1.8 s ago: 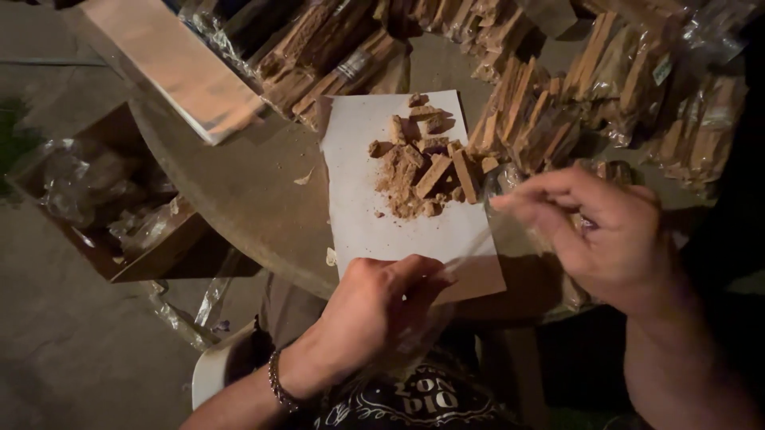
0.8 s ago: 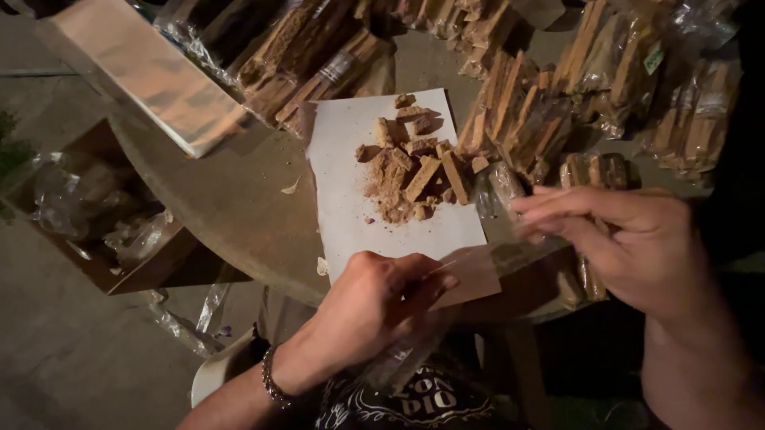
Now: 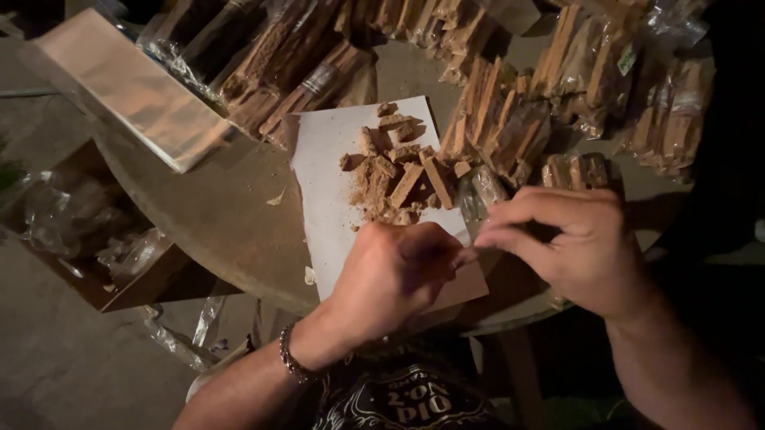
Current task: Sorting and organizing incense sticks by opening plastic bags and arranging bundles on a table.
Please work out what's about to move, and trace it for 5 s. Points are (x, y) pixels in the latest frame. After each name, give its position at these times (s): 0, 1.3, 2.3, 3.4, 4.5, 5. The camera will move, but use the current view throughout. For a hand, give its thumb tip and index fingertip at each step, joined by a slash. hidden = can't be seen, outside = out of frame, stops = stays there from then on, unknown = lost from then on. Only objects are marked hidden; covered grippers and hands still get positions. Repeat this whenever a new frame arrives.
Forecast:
small clear plastic bag: (445, 277) hidden (590, 173) (430, 157) (431, 150) (435, 157)
handful of short wood sticks: (416, 183) (416, 183) (436, 170) hidden hidden hidden
left hand: (464, 250)/(452, 266) (447, 276)/(445, 267) (431, 176)/(452, 158) (468, 48)/(493, 21) outside/(501, 25) outside/(413, 26)

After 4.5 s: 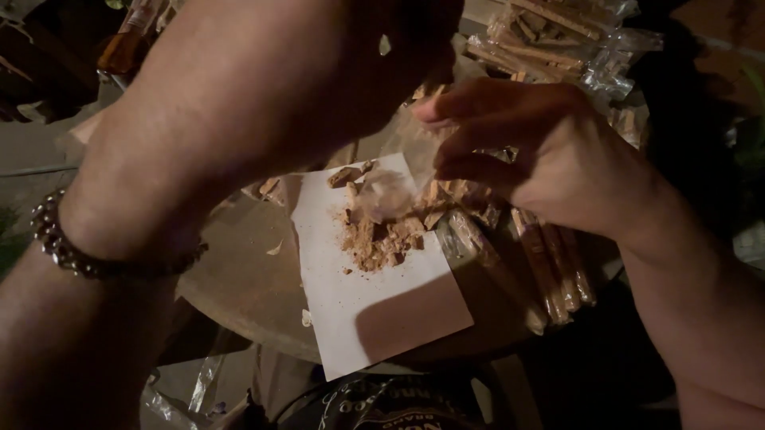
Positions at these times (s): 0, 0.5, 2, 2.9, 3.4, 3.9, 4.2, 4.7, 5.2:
small clear plastic bag: (397, 177) (402, 183) (400, 191) (390, 186) (393, 181) (412, 164) (447, 137) (441, 144) (393, 166)
handful of small wood chunks: (348, 176) (348, 176) (348, 176) (348, 176) (348, 176) (348, 176) (356, 178) (366, 182) (359, 154)
left hand: (410, 54)/(431, 85) (454, 39)/(375, 89) (431, 90)/(457, 79) (463, 100)/(473, 89) (412, 77)/(426, 95) (462, 81)/(454, 83) (365, 166)/(336, 162) (377, 183)/(366, 189) (349, 174)/(346, 187)
right hand: (437, 176)/(434, 160) (455, 159)/(454, 148) (447, 166)/(441, 170) (434, 161)/(429, 137) (445, 145)/(440, 143) (469, 136)/(499, 154) (501, 102)/(504, 103) (473, 136)/(478, 133) (426, 116)/(432, 120)

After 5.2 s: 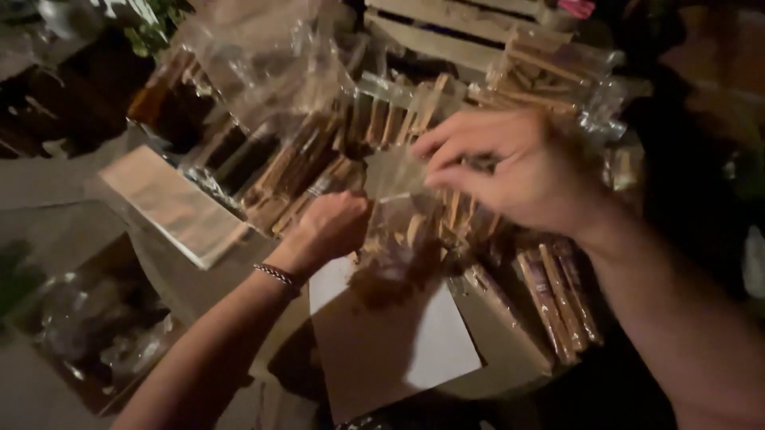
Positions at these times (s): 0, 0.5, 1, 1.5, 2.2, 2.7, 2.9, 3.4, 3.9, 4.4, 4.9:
small clear plastic bag: (400, 215) (411, 190) (403, 207) (403, 214) (433, 135) (445, 145) (444, 151) (433, 173) (394, 205) (442, 139) (445, 160)
handful of small wood chunks: (367, 195) (359, 157) (344, 93) (441, 94) hidden hidden hidden hidden hidden hidden hidden
left hand: (356, 211)/(353, 224) (366, 215)/(366, 221) (342, 115)/(346, 102) (429, 110)/(432, 107) (384, 236)/(391, 243) (421, 240)/(418, 240) (429, 234)/(459, 203) (417, 137)/(412, 119) (456, 135)/(444, 123) (389, 240)/(358, 246) (385, 225)/(387, 244)
right hand: (431, 169)/(436, 173) (430, 153)/(432, 152) (431, 180)/(433, 181) (437, 180)/(441, 177) (473, 94)/(486, 93) (475, 109)/(482, 112) (475, 121)/(479, 121) (455, 146)/(445, 147) (436, 156)/(425, 151) (489, 102)/(503, 106) (468, 132)/(477, 131)

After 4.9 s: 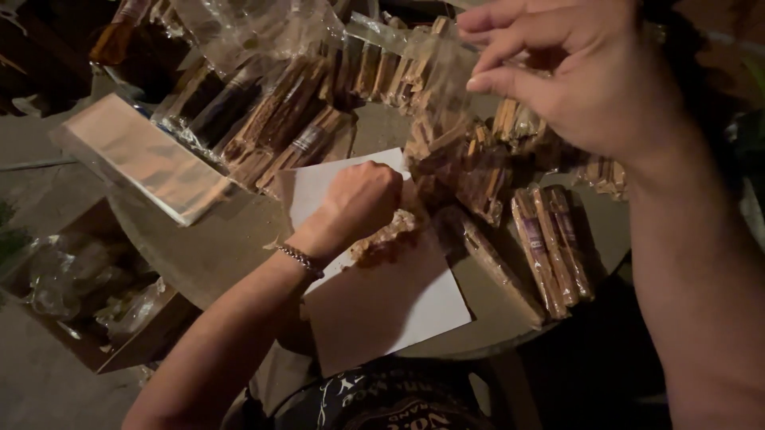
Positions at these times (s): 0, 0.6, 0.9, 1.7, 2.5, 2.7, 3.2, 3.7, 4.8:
small clear plastic bag: (440, 105) (416, 130) (396, 141) (420, 128) (416, 133) (419, 148) hidden hidden (434, 131)
left hand: (376, 184)/(378, 205) (460, 58)/(454, 30) (451, 32)/(450, 23) (345, 166)/(359, 160) (391, 56)/(395, 24) (454, 82)/(449, 50) (378, 199)/(374, 176) (403, 229)/(407, 226) (400, 263)/(379, 255)
right hand: (466, 72)/(475, 70) (432, 86)/(433, 87) (459, 79)/(473, 101) (458, 90)/(467, 86) (446, 120)/(445, 118) (438, 124)/(443, 119) unknown

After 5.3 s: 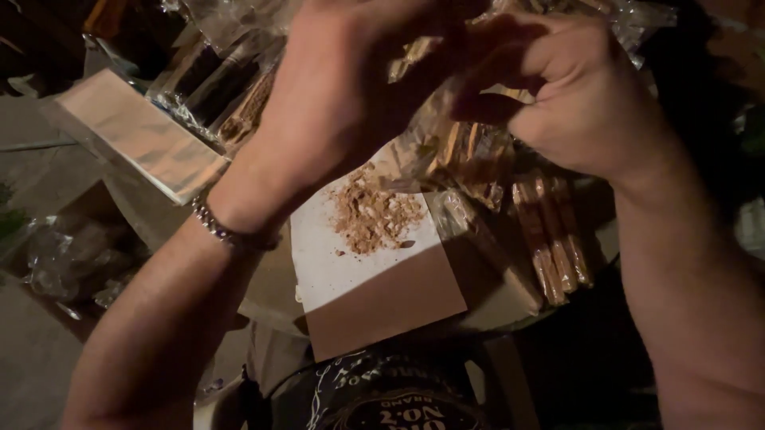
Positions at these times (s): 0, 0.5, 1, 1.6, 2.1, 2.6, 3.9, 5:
small clear plastic bag: (428, 134) (449, 119) (430, 141) (442, 106) (442, 103) (420, 56) (388, 250) (384, 248)
left hand: (470, 54)/(474, 23) (403, 227)/(405, 226) (461, 50)/(458, 34) (432, 184)/(421, 126) (445, 172)/(445, 105) (398, 39)/(409, 60) (414, 140)/(388, 144) (383, 219)/(396, 202)
right hand: (457, 98)/(451, 97) (475, 86)/(485, 86) (471, 99)/(463, 107) (459, 57)/(476, 58) unknown

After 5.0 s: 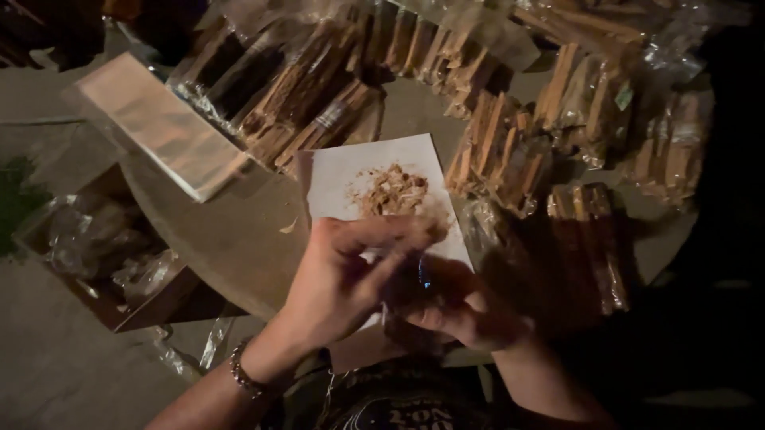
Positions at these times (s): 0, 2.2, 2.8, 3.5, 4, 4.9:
small clear plastic bag: (418, 272) hidden (489, 233) (463, 263) (471, 270) (469, 269)
left hand: (423, 246)/(437, 227) outside (489, 178)/(474, 140) (472, 243)/(430, 214) (420, 195)/(398, 191) (390, 257)/(384, 241)

